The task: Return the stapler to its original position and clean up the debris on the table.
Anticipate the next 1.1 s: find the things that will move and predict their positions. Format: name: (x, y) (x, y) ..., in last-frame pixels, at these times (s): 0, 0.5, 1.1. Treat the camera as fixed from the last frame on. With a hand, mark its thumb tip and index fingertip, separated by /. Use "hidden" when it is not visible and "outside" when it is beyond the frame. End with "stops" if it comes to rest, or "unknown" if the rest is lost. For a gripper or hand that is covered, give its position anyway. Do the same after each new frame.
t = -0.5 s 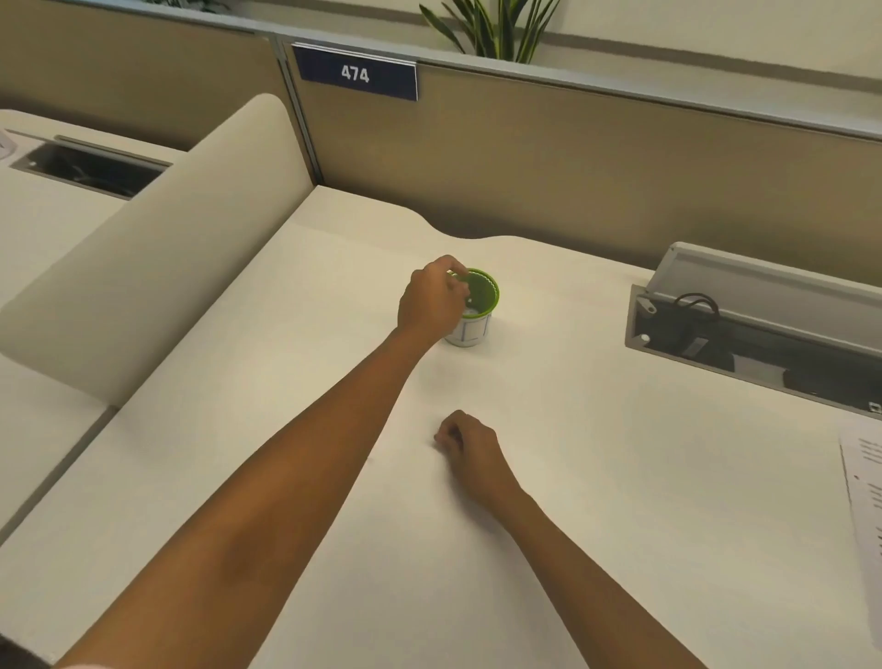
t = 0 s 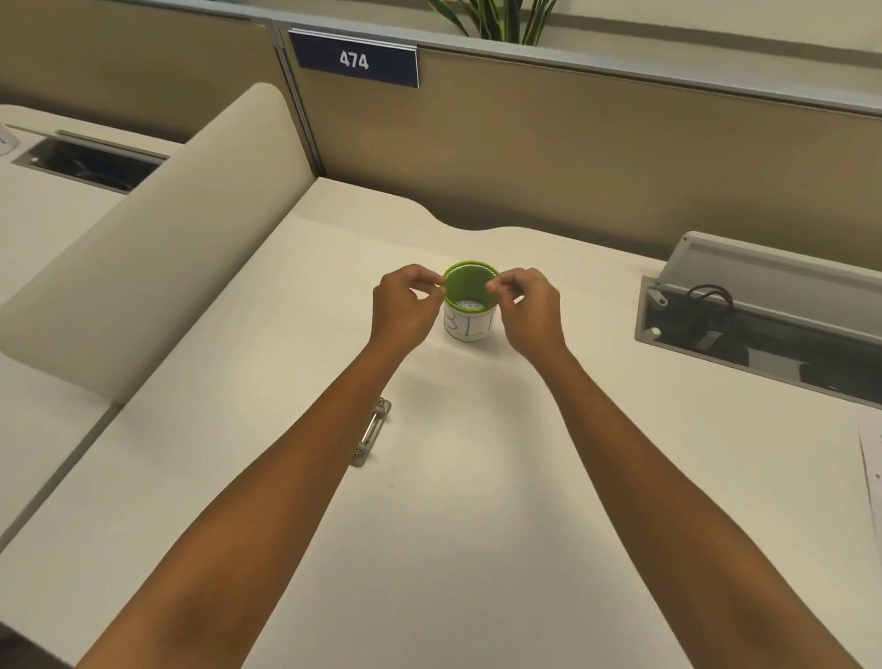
left hand: (435, 293)/(441, 289) (370, 355)/(378, 345) (339, 402)/(343, 399)
right hand: (496, 283)/(494, 288) (466, 348)/(466, 346) (395, 486)/(395, 480)

